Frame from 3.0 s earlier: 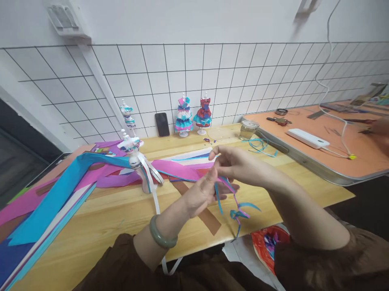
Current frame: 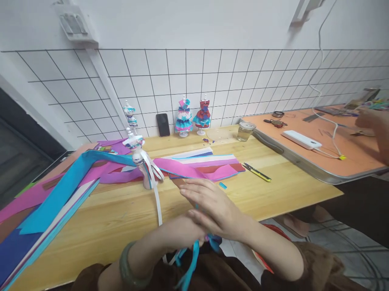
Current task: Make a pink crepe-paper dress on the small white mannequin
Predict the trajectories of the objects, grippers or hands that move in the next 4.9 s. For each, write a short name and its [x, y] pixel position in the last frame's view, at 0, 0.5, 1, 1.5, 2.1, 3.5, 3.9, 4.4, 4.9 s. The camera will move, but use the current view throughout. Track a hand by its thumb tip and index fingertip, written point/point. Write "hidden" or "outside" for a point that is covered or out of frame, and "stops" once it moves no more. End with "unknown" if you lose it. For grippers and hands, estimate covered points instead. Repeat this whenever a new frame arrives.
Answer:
bunch of thin blue and pink paper scraps: [201, 242] [182, 204] [192, 203] [191, 213] [173, 200] hidden hidden hidden hidden
black and yellow snips: [258, 172] [258, 172] [258, 172] [258, 172] [258, 172] [258, 172] [258, 172] [258, 172] [249, 167]
right hand: [193, 214]/[179, 197] [185, 216]/[176, 197] [199, 203]/[194, 209] [199, 211]/[191, 211] [177, 219]/[166, 209] unknown

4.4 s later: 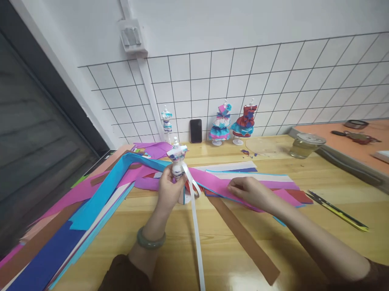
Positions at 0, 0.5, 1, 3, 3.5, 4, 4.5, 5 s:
small white mannequin with colored skirt strips: [178, 168] [180, 166] [179, 170] hidden [201, 191] [202, 187] [212, 188] [216, 196]
roll of white tape with loose tail: [192, 186] [188, 186] [182, 202] [207, 219] [212, 226] [213, 225] [217, 228] [222, 233]
black and yellow snips: [336, 210] [323, 199] [320, 184] [242, 212] [270, 208] [240, 201] [244, 202] [239, 205]
left hand: [188, 174]/[180, 164] [186, 174]/[182, 164] [182, 179]/[184, 171] unknown
right hand: [229, 188]/[234, 198] [328, 206]/[327, 214] [309, 187]/[295, 189] [227, 215]/[221, 204] [244, 205]/[241, 201] [244, 205]/[242, 212] [245, 194]/[257, 214] [244, 202]/[257, 218]

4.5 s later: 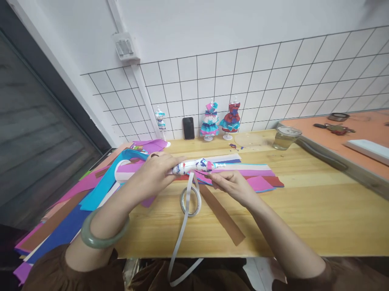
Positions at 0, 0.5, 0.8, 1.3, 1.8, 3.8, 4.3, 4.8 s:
small white mannequin with colored skirt strips: [181, 168] [181, 172] [181, 173] [182, 174] [166, 162] [168, 166] [163, 164] [160, 167]
roll of white tape with loose tail: hidden [191, 203] [192, 205] [192, 202] [183, 196] [310, 176] [283, 172] [239, 165]
black and yellow snips: [211, 180] [205, 182] [204, 182] [204, 181] [196, 189] [305, 181] [277, 176] [230, 169]
pink crepe-paper strip layered over blue: [246, 183] [246, 183] [246, 183] [246, 183] [246, 183] [246, 183] [246, 183] [191, 173]
left hand: [181, 171]/[192, 163] [186, 177]/[192, 172] [184, 177]/[193, 172] [182, 178]/[195, 167] [171, 169]/[173, 155] [176, 166]/[175, 159] [166, 159]/[166, 157] [163, 163]/[163, 159]
right hand: [210, 174]/[221, 190] [208, 179]/[220, 192] [207, 181]/[217, 194] [205, 184]/[199, 186] [200, 201]/[201, 194] [317, 186]/[316, 181] [280, 172]/[281, 170] [183, 161]/[185, 160]

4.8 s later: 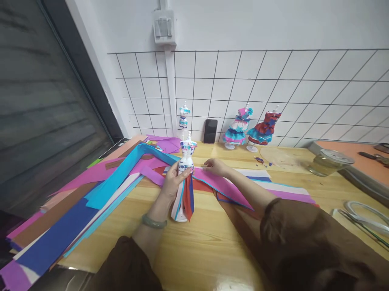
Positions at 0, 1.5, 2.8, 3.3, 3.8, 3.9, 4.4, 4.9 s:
small white mannequin with colored skirt strips: [185, 173] [190, 174] [190, 177] [191, 178] [195, 182] [198, 183] stops
pink crepe-paper strip layered over blue: [230, 191] [284, 189] hidden hidden [260, 224] [237, 212] [224, 219] [224, 219]
left hand: [191, 170]/[189, 164] [195, 172]/[194, 167] [193, 168]/[191, 163] [195, 170]/[194, 164] [202, 176]/[200, 167] [204, 177]/[204, 167] [209, 186]/[205, 164] [212, 190]/[207, 165]
right hand: [204, 168]/[204, 166] [271, 147]/[259, 146] unknown

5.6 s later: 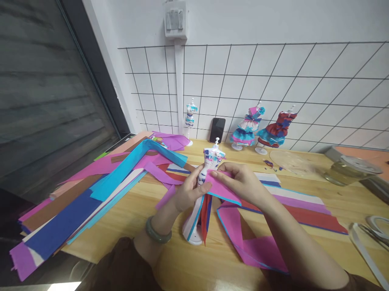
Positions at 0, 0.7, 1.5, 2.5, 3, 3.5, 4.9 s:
small white mannequin with colored skirt strips: [204, 184] [203, 185] [204, 183] [222, 178] [230, 167] [224, 163] [226, 160]
pink crepe-paper strip layered over blue: [231, 223] [229, 222] [228, 219] [243, 223] [255, 216] [253, 216] [260, 217]
left hand: [211, 183]/[213, 163] [215, 186]/[213, 163] [215, 186]/[212, 163] [223, 163]/[227, 157] [240, 168]/[239, 150] [235, 164]/[229, 144] [231, 162]/[229, 158]
right hand: [213, 172]/[220, 182] [214, 170]/[223, 182] [214, 170]/[223, 180] [232, 161]/[242, 175] [237, 160]/[238, 170] [239, 157]/[233, 159] [241, 163]/[230, 166]

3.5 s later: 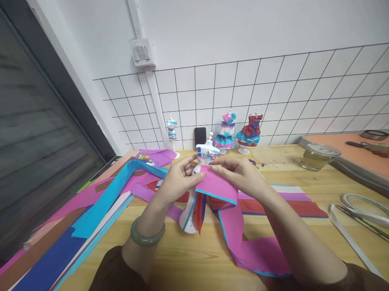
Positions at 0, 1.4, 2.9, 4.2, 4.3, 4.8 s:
small white mannequin with colored skirt strips: [201, 175] [200, 172] [204, 165] [206, 169] [206, 169] [201, 172]
pink crepe-paper strip layered over blue: [232, 222] [235, 222] [238, 222] [223, 220] stops
left hand: [208, 174]/[203, 155] [204, 173]/[203, 169] [204, 173]/[197, 173] [209, 174]/[202, 173] [208, 172]/[202, 172] [204, 166]/[194, 166]
right hand: [211, 167]/[210, 168] [212, 173]/[206, 176] [213, 175]/[204, 178] [210, 168]/[214, 174] [211, 168]/[214, 173] [210, 168]/[210, 171]

